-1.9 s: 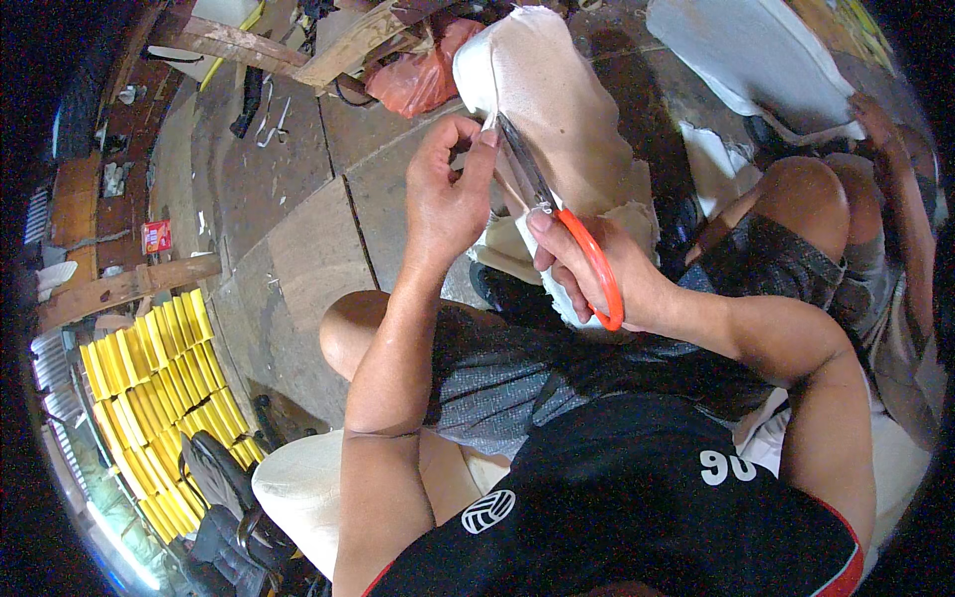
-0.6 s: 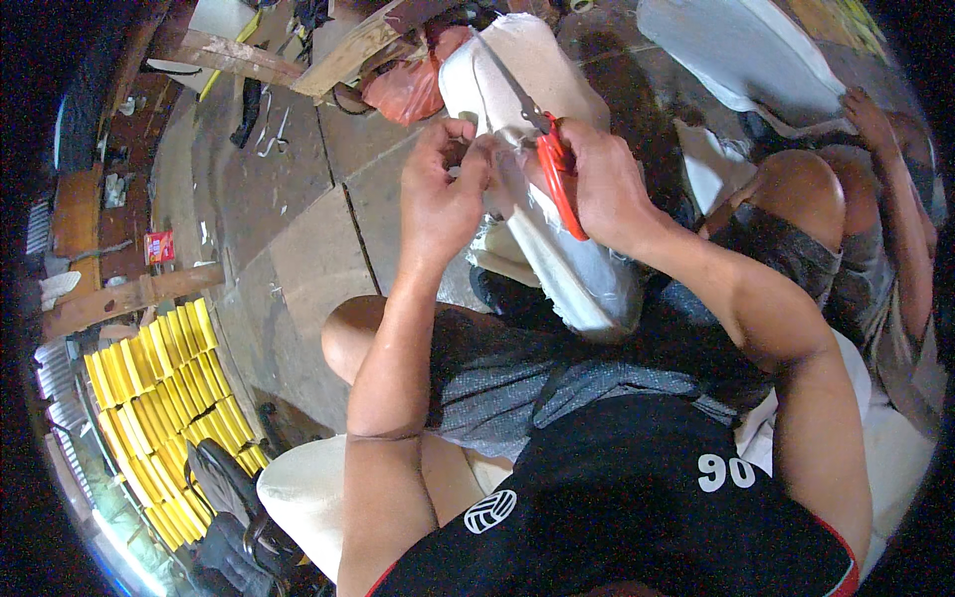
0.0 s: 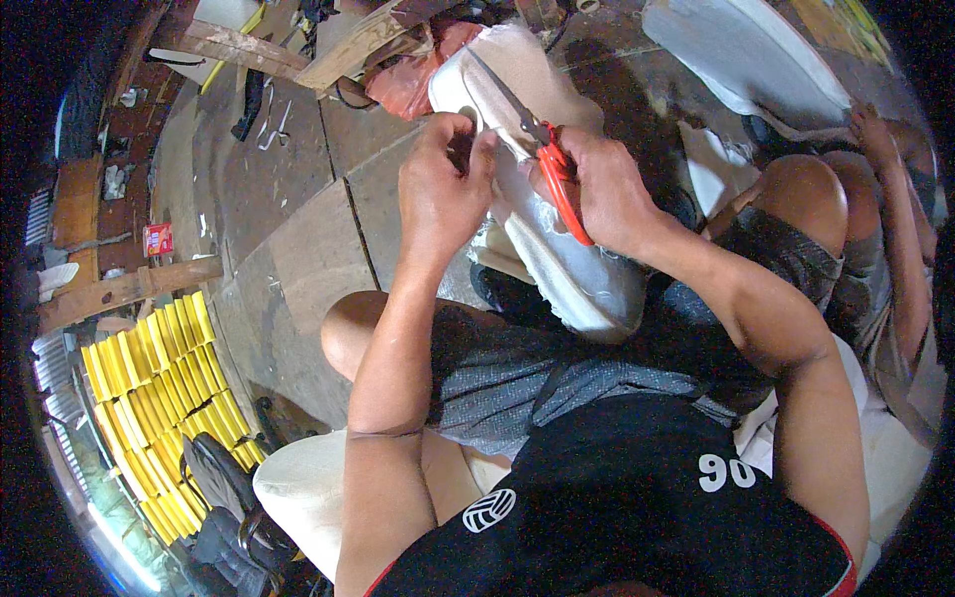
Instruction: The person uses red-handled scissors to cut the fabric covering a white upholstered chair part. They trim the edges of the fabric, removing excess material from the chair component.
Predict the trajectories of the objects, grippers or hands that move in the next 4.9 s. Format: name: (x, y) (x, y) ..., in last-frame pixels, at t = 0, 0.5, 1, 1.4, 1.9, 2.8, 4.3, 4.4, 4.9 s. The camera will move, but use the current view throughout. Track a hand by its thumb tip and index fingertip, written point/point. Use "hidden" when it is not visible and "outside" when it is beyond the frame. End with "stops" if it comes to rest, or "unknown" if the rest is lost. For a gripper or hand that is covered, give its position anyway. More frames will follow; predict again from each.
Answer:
red-handled scissors: (543, 137) (572, 137) (547, 201) (541, 198) (544, 195) (537, 193) (549, 123) (565, 119) (568, 132)
left hand: (480, 140)/(470, 139) (454, 136)/(453, 141) (466, 138)/(463, 147) (471, 140)/(467, 145) (469, 143)/(467, 145) (466, 145)/(462, 134) (483, 135)/(477, 128) (479, 135)/(473, 131) (458, 140)/(452, 142)
right hand: (545, 171)/(555, 163) (546, 170)/(577, 180) (531, 201)/(541, 266) (524, 197)/(533, 260) (520, 201)/(536, 263) (523, 194)/(529, 260) (537, 161)/(571, 152) (545, 154)/(575, 149) (543, 165)/(567, 168)

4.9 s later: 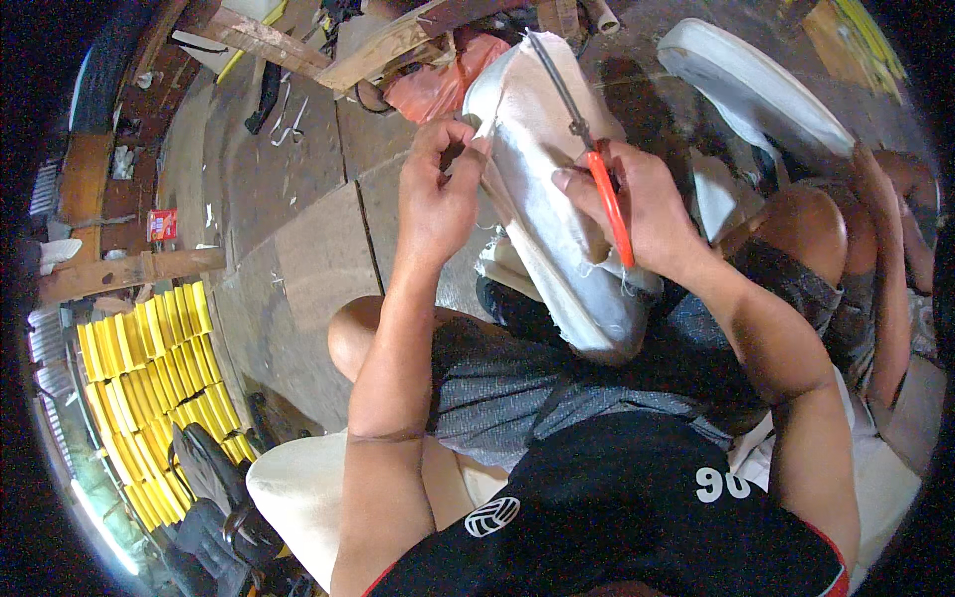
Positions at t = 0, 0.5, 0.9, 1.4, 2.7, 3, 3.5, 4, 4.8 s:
red-handled scissors: (589, 146) (567, 212) (561, 206) (561, 204) (598, 129) (585, 129) (577, 199) (555, 236) (553, 236)
white upholstered chair part: (558, 191) (566, 186) (567, 186) (568, 185) (553, 193) (526, 152) (530, 113) stops
left hand: (479, 146)/(473, 148) (489, 145)/(486, 152) (492, 145)/(488, 152) (493, 147)/(487, 150) (472, 134)/(467, 143) (419, 119)/(429, 131) (469, 143)/(477, 150) (470, 145)/(477, 144) (481, 145)/(483, 148)
right hand: (563, 177)/(585, 182) (554, 217)/(556, 281) (549, 210)/(551, 277) (543, 208)/(550, 273) (572, 162)/(593, 163) (548, 159)/(569, 163) (544, 226)/(565, 241) (537, 256)/(552, 280) (531, 252)/(547, 278)

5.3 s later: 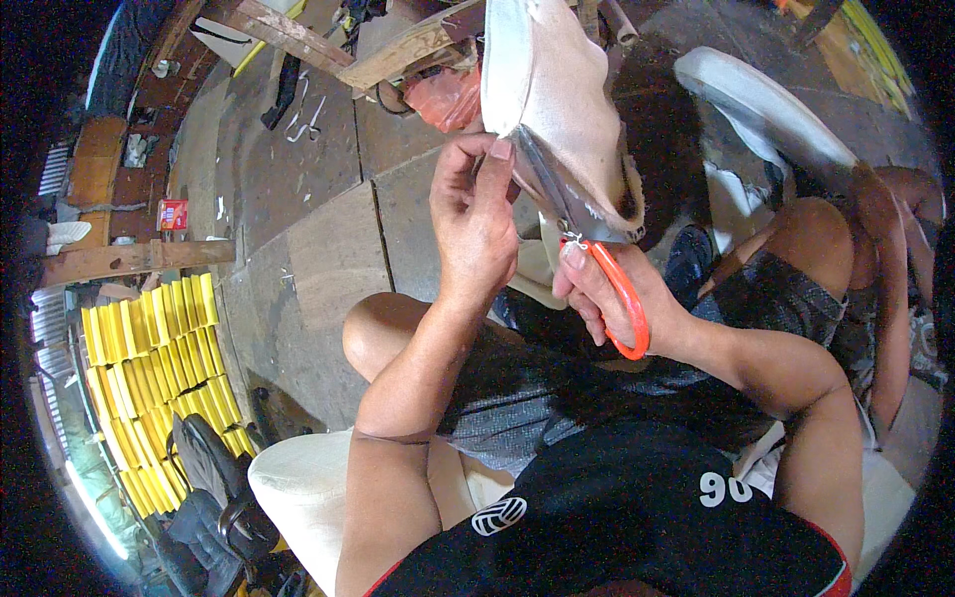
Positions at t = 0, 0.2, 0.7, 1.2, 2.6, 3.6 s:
red-handled scissors: (579, 239) (579, 239) (587, 255) (604, 269) (605, 204) (584, 230)
left hand: (501, 147)/(501, 148) (502, 146)/(503, 151) (503, 151)/(506, 156) (458, 133)/(464, 138) (495, 141)/(504, 146) (504, 148)/(508, 148)
right hand: (564, 250)/(570, 298) (564, 248)/(570, 299) (572, 267)/(590, 319) (585, 316)/(614, 315) (574, 235)/(594, 272) (558, 247)/(586, 278)

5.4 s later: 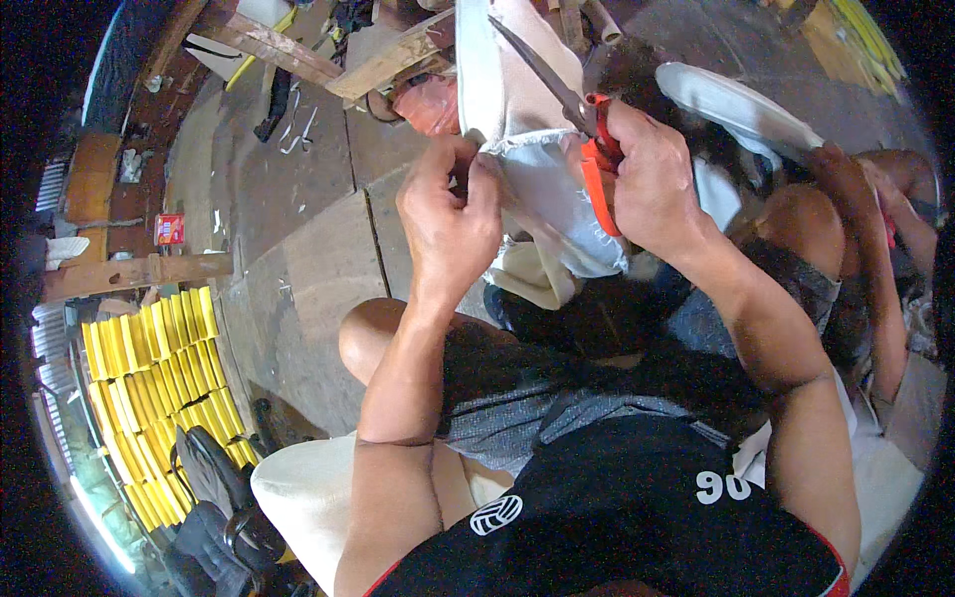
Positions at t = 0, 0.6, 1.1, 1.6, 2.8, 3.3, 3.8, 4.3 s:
red-handled scissors: (588, 122) (580, 238) (580, 238) (582, 238) (608, 129) (589, 223) (591, 238) (593, 238)
left hand: (482, 164)/(473, 159) (489, 157)/(491, 165) (499, 164)/(500, 171) (511, 171)/(508, 173) (501, 176)/(494, 182) (498, 170)/(485, 177) (507, 174)/(492, 176) (510, 179)/(496, 179)
right hand: (569, 147)/(594, 130) (558, 263)/(578, 294) (556, 264)/(580, 291) (554, 262)/(563, 276) (589, 149)/(604, 140) (578, 241)/(586, 274) (576, 255)/(602, 305) (581, 251)/(603, 310)

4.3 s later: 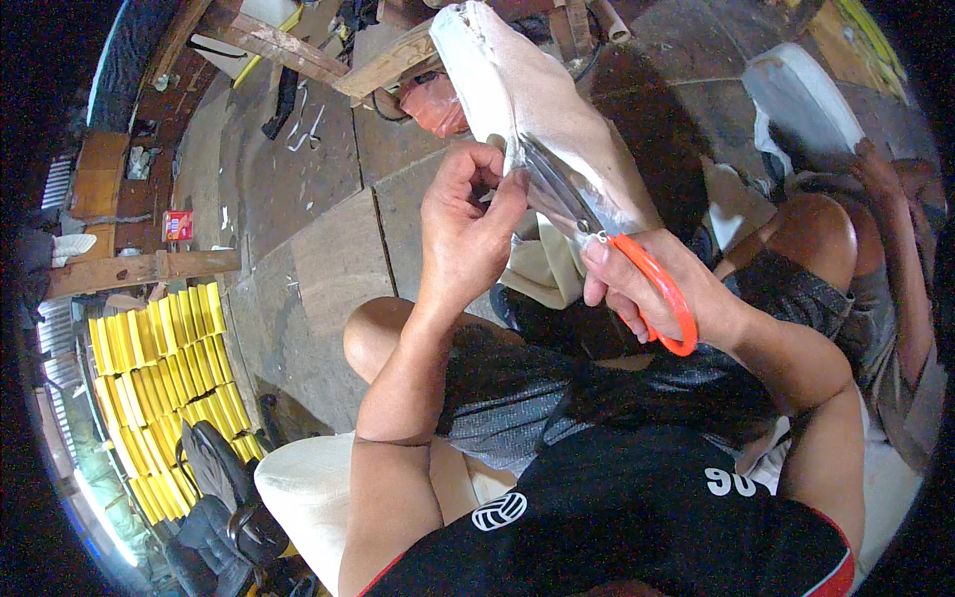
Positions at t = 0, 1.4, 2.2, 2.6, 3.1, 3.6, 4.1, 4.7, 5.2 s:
red-handled scissors: (603, 236) (614, 135) (604, 248) (601, 247) (604, 242) (608, 226) (608, 178) (643, 156) (608, 245)
white upholstered chair part: (545, 125) (557, 139) (553, 133) (551, 136) (545, 133) (548, 128) (564, 141) (562, 142) (552, 135)
left hand: (521, 176)/(507, 176) (517, 187)/(505, 196) (518, 174)/(507, 182) (527, 181)/(515, 187) (520, 182)/(507, 185) (527, 178)/(514, 174) (560, 206)/(541, 198) (521, 181)/(520, 186) (518, 169)/(516, 174)
right hand: (590, 248)/(611, 308) (606, 168)/(616, 145) (590, 267)/(606, 308) (581, 269)/(605, 304) (582, 273)/(604, 288) (585, 264)/(599, 265) (596, 219)/(604, 169) (613, 195)/(634, 186) (591, 266)/(605, 303)

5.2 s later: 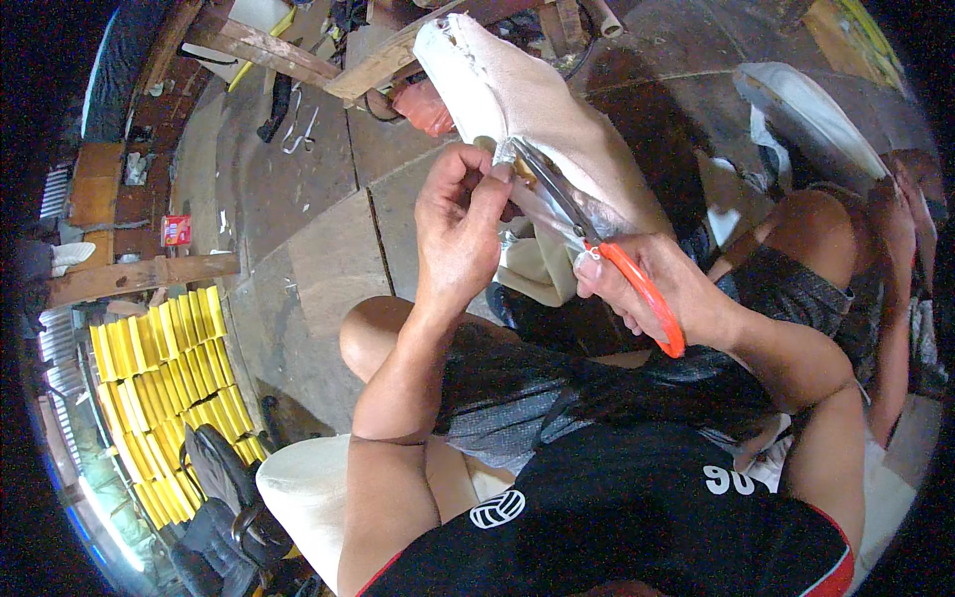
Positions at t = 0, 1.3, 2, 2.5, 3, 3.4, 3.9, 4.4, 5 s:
red-handled scissors: (595, 243) (607, 168) (630, 162) (595, 254) (596, 252) (588, 253) (598, 257) (600, 254) (652, 222)
left hand: (504, 170)/(502, 174) (543, 201)/(531, 207) (509, 181)/(505, 193) (501, 178)/(493, 176) (510, 180)/(501, 181) (515, 184)/(508, 187) (500, 170)/(505, 174) (518, 179)/(521, 181) (505, 170)/(506, 171)
right hand: (577, 265)/(595, 301) (581, 200)/(600, 182) (604, 197)/(622, 192) (582, 273)/(600, 320) (584, 263)/(599, 323) (577, 274)/(593, 318) (587, 260)/(591, 323) (586, 266)/(596, 328) (607, 261)/(611, 255)

